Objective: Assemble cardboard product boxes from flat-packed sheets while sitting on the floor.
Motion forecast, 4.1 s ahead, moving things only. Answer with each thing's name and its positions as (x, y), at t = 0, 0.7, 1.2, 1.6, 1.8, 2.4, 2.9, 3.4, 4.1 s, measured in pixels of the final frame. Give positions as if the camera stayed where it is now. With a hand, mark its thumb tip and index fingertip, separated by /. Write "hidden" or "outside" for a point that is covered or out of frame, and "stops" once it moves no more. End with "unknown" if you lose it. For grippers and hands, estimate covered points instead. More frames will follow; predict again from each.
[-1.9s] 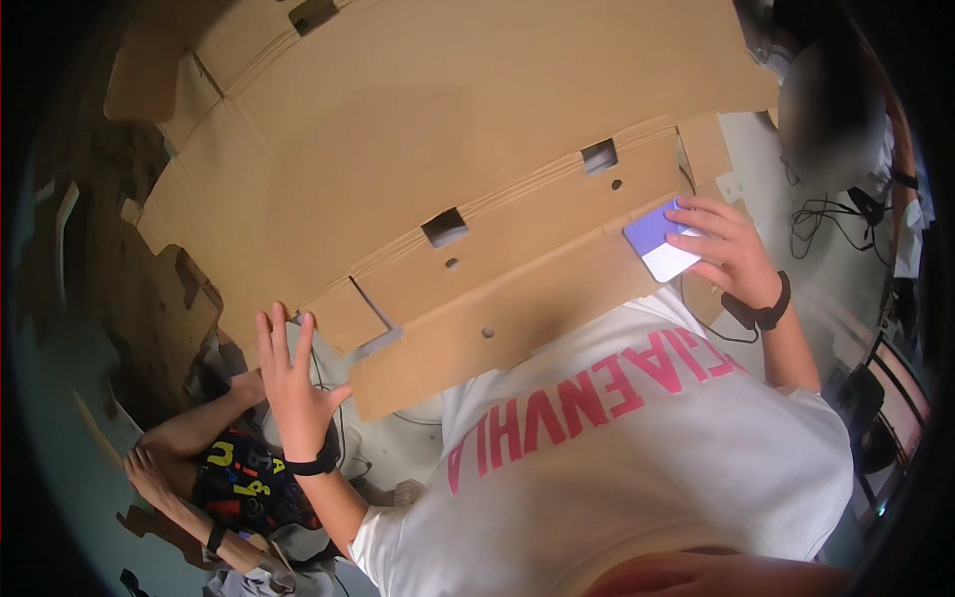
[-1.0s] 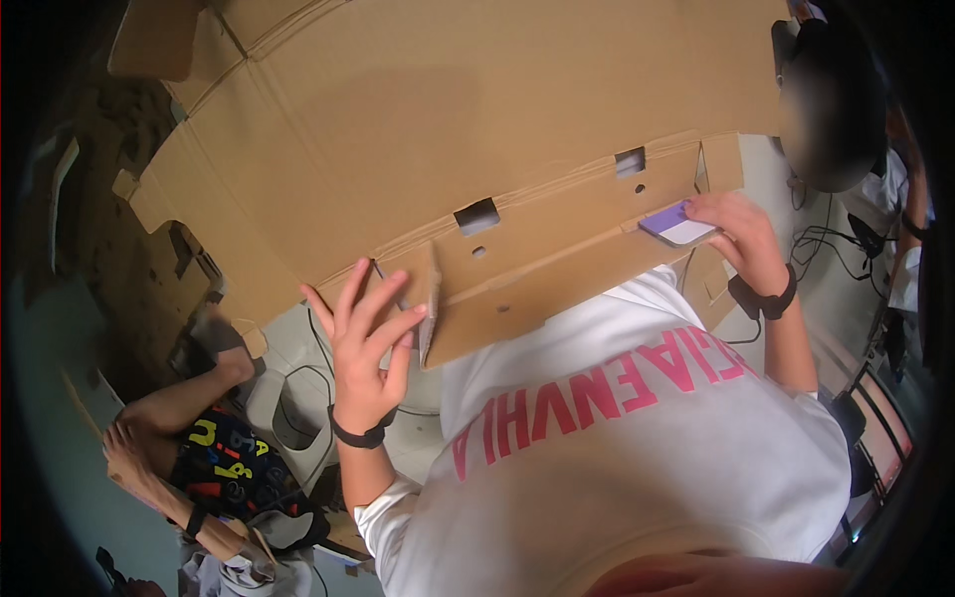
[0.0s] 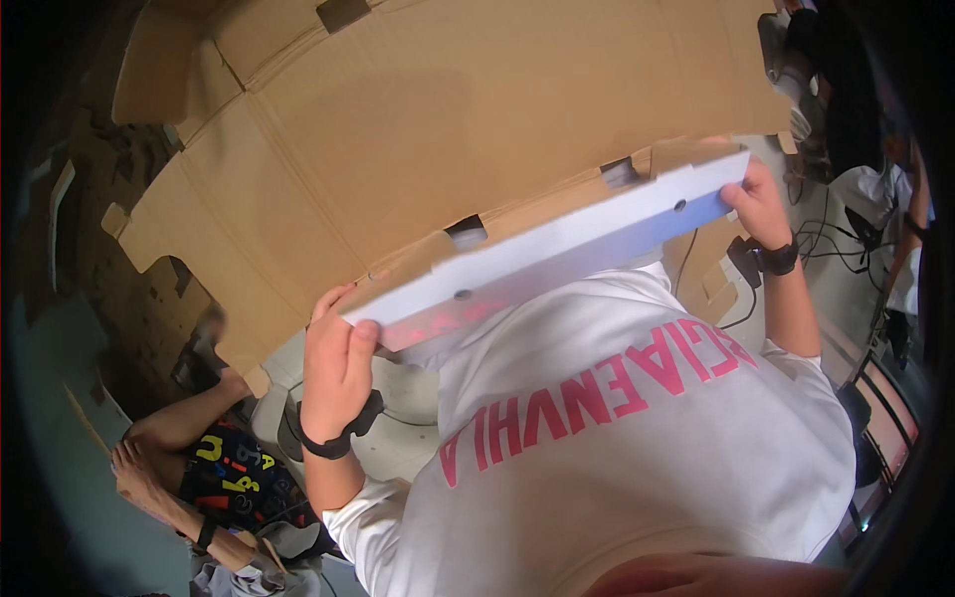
die-cut cardboard box sheet with blue and pink print: (470, 97) (481, 69) (475, 86) (495, 87) (502, 92) (504, 99) (495, 95) (508, 61) (518, 54)
left hand: (374, 322)/(376, 305) (346, 328)/(352, 317) (407, 349)/(401, 341) (368, 336)/(366, 324) (361, 331)/(359, 315) (423, 414)/(408, 406) (369, 369)/(364, 339) (282, 285)/(286, 274) (346, 291)/(335, 277)
right hand: (722, 189)/(703, 172) (715, 64)/(694, 82) (696, 60)/(682, 78) (806, 84)/(750, 105) (801, 129)/(742, 132) (765, 269)/(757, 179) (752, 251)/(746, 210) (745, 208)/(738, 188) (744, 177)/(743, 198)

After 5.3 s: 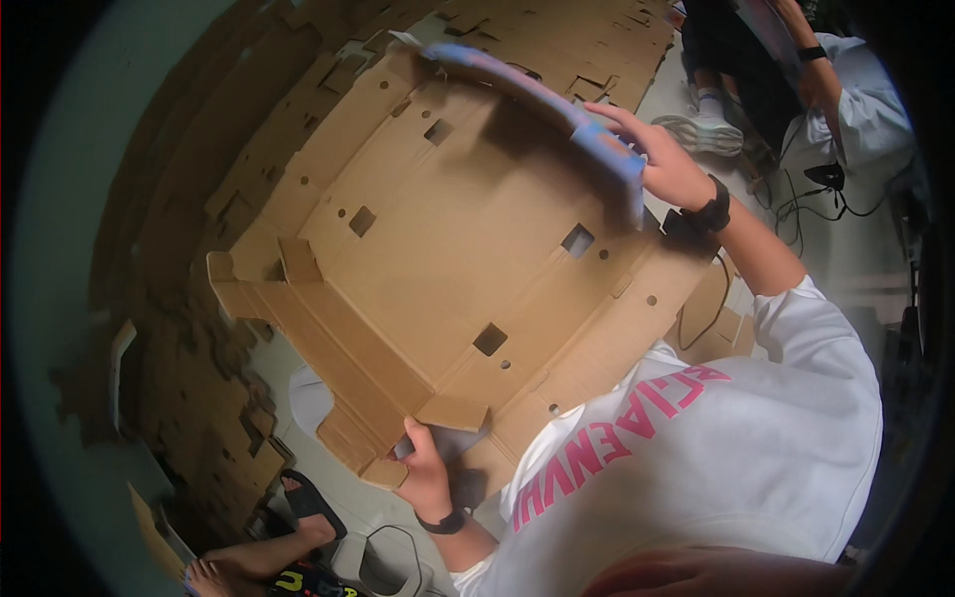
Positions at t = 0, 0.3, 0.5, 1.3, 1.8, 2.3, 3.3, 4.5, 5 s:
die-cut cardboard box sheet with blue and pink print: (463, 231) (463, 233) (454, 237) (449, 240) (458, 241) (456, 235) (450, 218) (430, 276) (416, 242)
left hand: (403, 421)/(369, 413) (393, 411)/(371, 400) (382, 411)/(363, 400) (379, 412)/(355, 394) (399, 406)/(385, 369) (333, 353)/(324, 333) (316, 260)/(318, 264) (317, 289)/(291, 271) (374, 447)/(312, 400)
right hand: (614, 157)/(596, 113) (625, 113)/(616, 114) (621, 110)/(610, 122) (599, 153)/(595, 120) (602, 159)/(567, 134) (554, 45)/(523, 78) (440, 98)/(447, 113) (466, 137)/(439, 105) (612, 205)/(556, 113)

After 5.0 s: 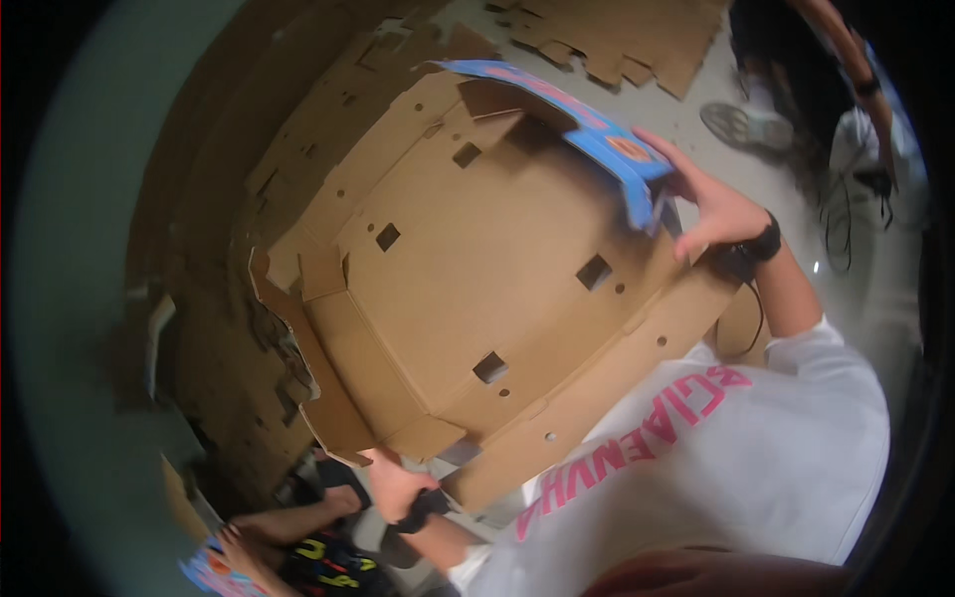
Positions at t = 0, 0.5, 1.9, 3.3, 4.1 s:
die-cut cardboard box sheet with blue and pink print: (482, 257) (500, 249) (545, 30) (611, 14) (641, 66)
left hand: (419, 457)/(356, 404) (337, 417)/(334, 401) (379, 315)/(374, 275) (469, 259)/(471, 251) (293, 255)/(286, 259)
right hand: (697, 242)/(642, 120) (622, 154)/(613, 114) (689, 116)/(664, 93) (677, 71)/(670, 72) (496, 39)/(489, 55)

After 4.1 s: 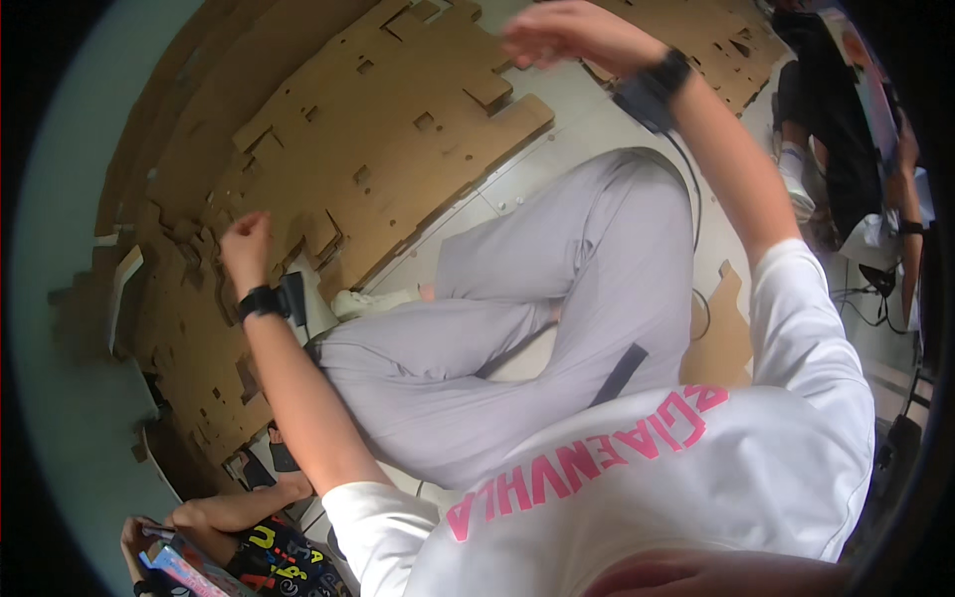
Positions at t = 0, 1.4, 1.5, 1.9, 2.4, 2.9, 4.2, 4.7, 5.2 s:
left hand: (271, 216)/(263, 220) (362, 217)/(363, 217) (371, 222)/(368, 219) (373, 240)/(370, 220) (377, 251)/(357, 217) (377, 251)/(373, 214) (385, 236)/(373, 211) stops
right hand: (537, 22)/(524, 38) (475, 117)/(486, 118) (476, 124)/(483, 123) (484, 137)/(481, 130) (483, 117)/(479, 109) (443, 76)/(441, 69) (462, 152)/(448, 149) (454, 148)/(443, 145) (451, 139)/(442, 134)

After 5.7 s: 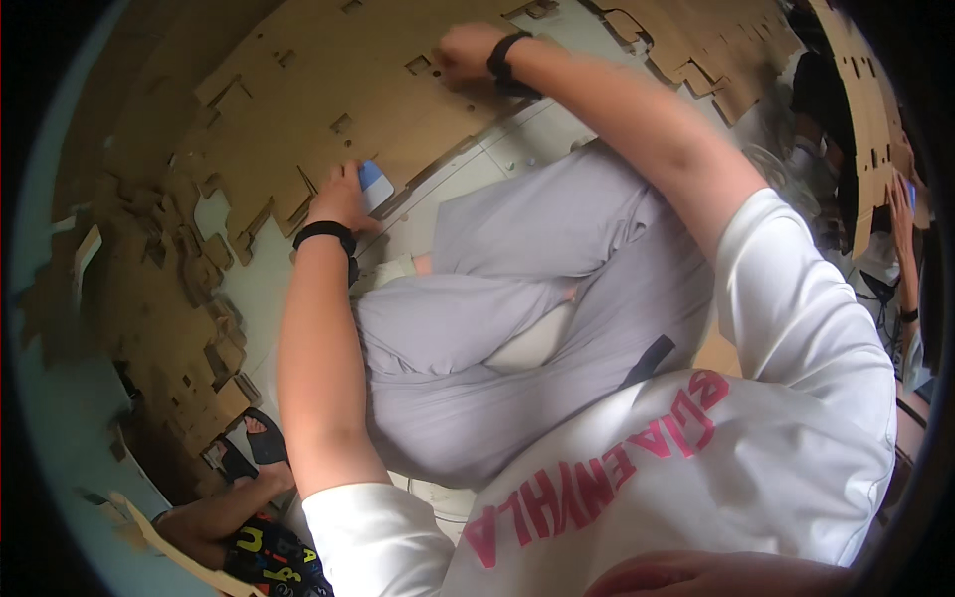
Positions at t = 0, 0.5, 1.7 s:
left hand: (371, 225)/(358, 167) (355, 210)/(347, 158) (347, 206)/(357, 154)
right hand: (447, 68)/(444, 59) outside/(528, 8) (499, 110)/(473, 79)

